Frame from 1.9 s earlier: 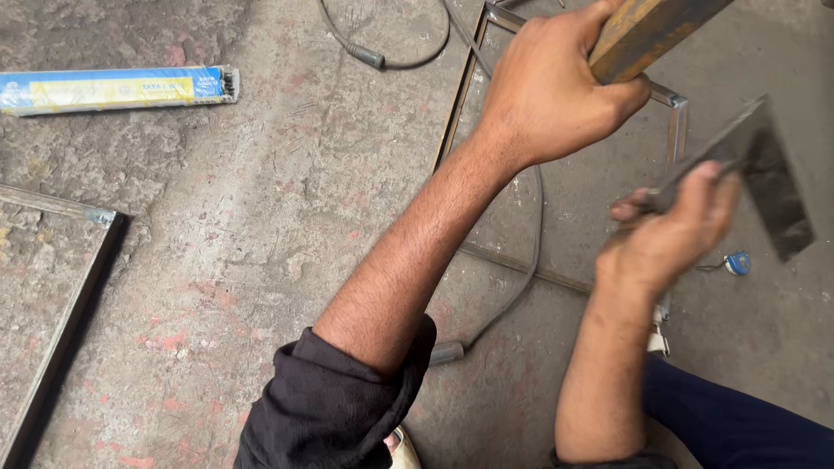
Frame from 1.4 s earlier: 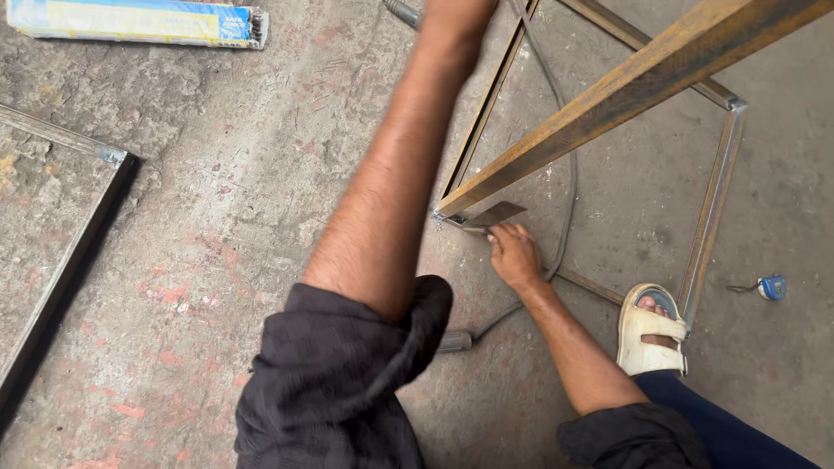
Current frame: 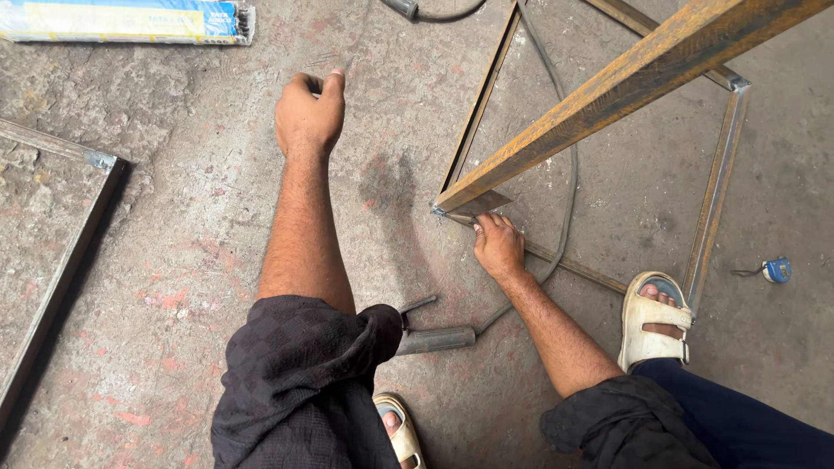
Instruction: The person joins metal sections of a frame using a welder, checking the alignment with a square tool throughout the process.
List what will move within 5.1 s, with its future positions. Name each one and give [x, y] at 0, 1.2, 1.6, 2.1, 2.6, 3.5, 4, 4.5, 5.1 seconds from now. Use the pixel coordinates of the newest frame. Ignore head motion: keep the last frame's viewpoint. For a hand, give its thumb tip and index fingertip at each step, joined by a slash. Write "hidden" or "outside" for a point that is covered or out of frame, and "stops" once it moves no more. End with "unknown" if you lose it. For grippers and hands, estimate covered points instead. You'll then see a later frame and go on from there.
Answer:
left hand: [337, 75]/[322, 94] [327, 94]/[316, 96] [326, 98]/[317, 97] [324, 101]/[317, 100] stops

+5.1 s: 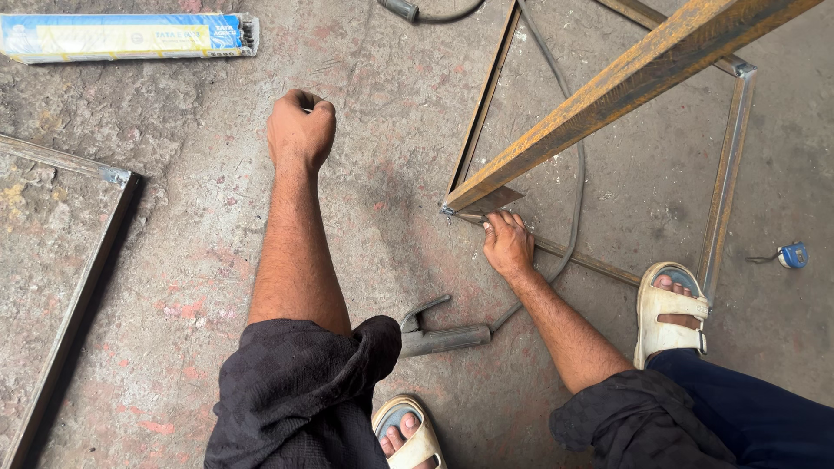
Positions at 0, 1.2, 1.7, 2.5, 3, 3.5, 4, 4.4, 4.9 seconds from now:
metal try square: [489, 205] [323, 246] stops
welding electrode holder with rod: [437, 340] hidden [460, 343] [518, 323] [515, 321] [516, 339] [520, 322] stops
left hand: [323, 113]/[320, 110] [822, 9]/[760, 37] unknown
right hand: [486, 225]/[490, 219] [420, 326]/[408, 314] [477, 361]/[457, 333] [526, 349]/[535, 330] [522, 346]/[531, 329] [525, 363]/[534, 342] [528, 347]/[530, 324] stops

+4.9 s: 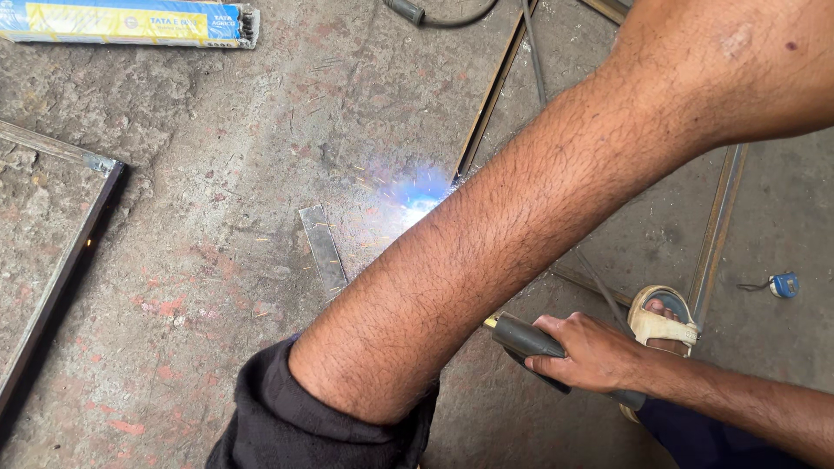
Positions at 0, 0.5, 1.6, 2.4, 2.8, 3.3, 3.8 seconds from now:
metal try square: [323, 250] [323, 250] [323, 250] [323, 250] [323, 250] [360, 256] [364, 258]
welding electrode holder with rod: [524, 339] [522, 339] [519, 348] [237, 407] stops
left hand: outside/[794, 10] outside/[789, 16] outside/[792, 24] [824, 38]/[767, 32] [818, 38]/[766, 30] [827, 44]/[774, 33] [808, 56]/[759, 44]
right hand: [530, 364]/[533, 341] [529, 366]/[535, 345] [533, 375]/[538, 351] [356, 376]/[366, 370] [373, 340]/[379, 336] [372, 341]/[375, 335] [375, 342]/[372, 334]

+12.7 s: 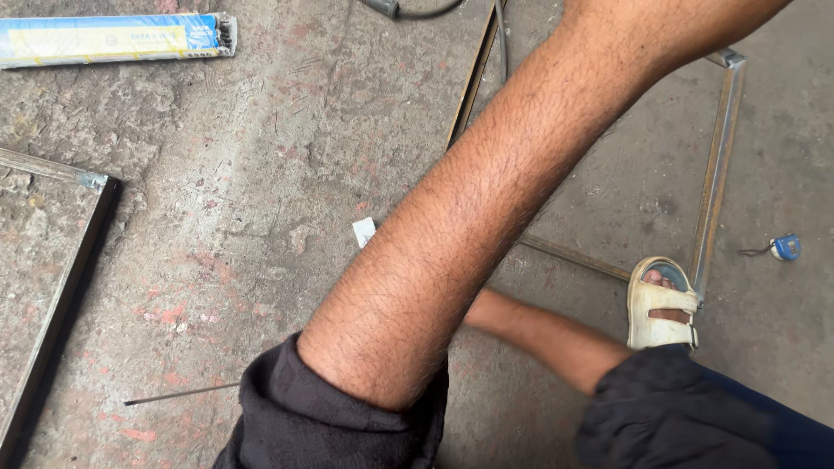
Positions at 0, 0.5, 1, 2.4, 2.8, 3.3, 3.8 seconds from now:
metal try square: [366, 234] [547, 298] hidden hidden hidden hidden hidden
right hand: [400, 298]/[387, 281] [564, 304]/[556, 279] [521, 203]/[542, 184] [502, 219]/[508, 211] [503, 219]/[513, 191] [503, 215]/[506, 198] [503, 209]/[504, 195]

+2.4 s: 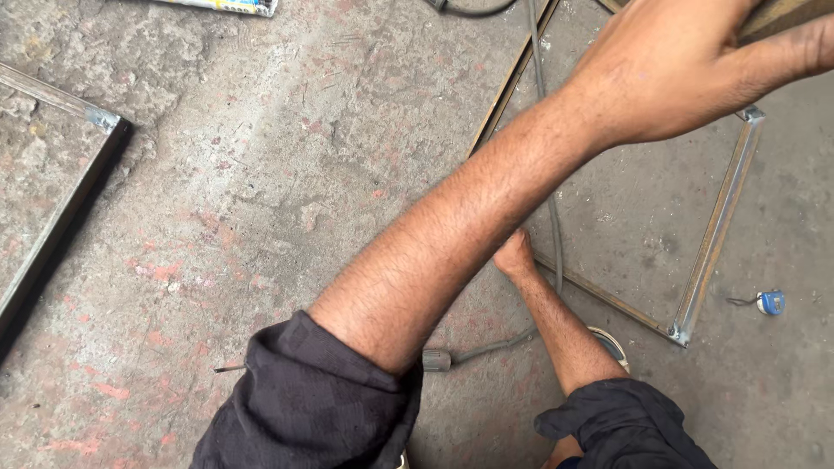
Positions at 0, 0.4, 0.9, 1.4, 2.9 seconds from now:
right hand: [485, 232]/[492, 225] [485, 232]/[499, 206] [486, 228]/[491, 211] [486, 222]/[489, 208] [477, 223]/[478, 215]

